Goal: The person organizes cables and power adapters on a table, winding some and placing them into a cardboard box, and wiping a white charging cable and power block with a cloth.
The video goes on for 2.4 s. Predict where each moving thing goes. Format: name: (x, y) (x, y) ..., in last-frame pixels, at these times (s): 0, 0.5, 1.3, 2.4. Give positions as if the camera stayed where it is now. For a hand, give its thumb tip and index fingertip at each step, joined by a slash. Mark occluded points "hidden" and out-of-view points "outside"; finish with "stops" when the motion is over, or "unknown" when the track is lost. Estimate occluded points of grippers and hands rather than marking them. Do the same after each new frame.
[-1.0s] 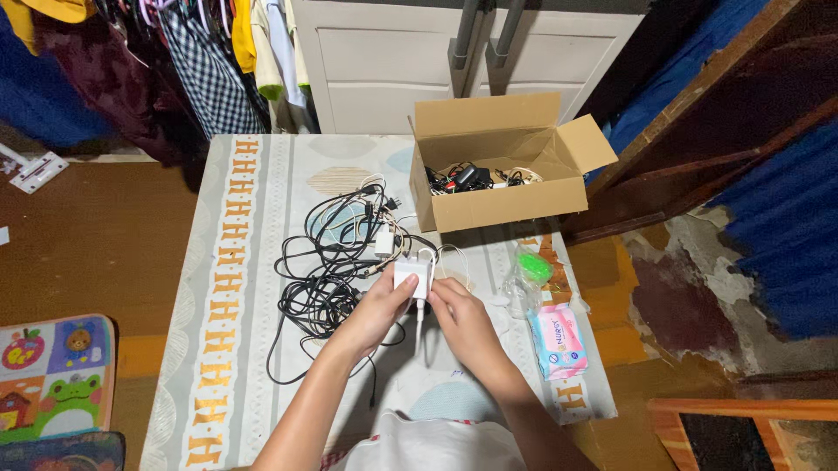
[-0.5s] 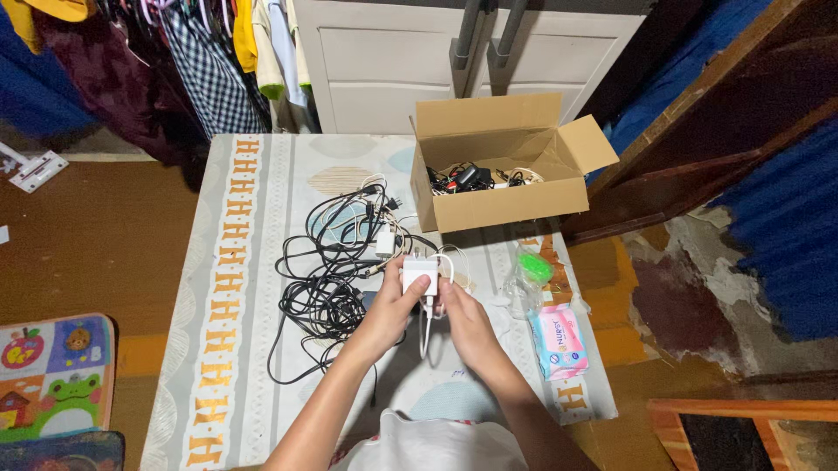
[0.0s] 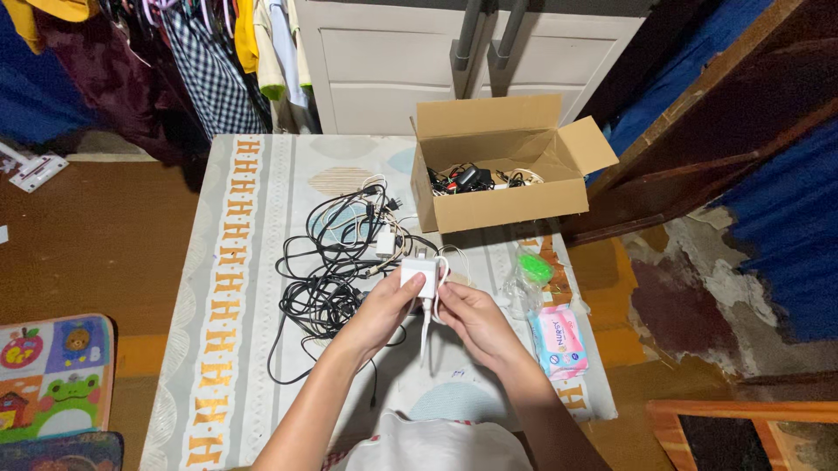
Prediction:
white charger block with white cable: (419, 277) (421, 283) (398, 258) (413, 281)
left hand: (422, 276)/(438, 272) (418, 276)/(439, 274) (399, 255)/(407, 242) (411, 276)/(427, 274)
right hand: (446, 287)/(426, 288) (444, 287)/(433, 287) (458, 290)/(402, 326) (469, 278)/(457, 254)

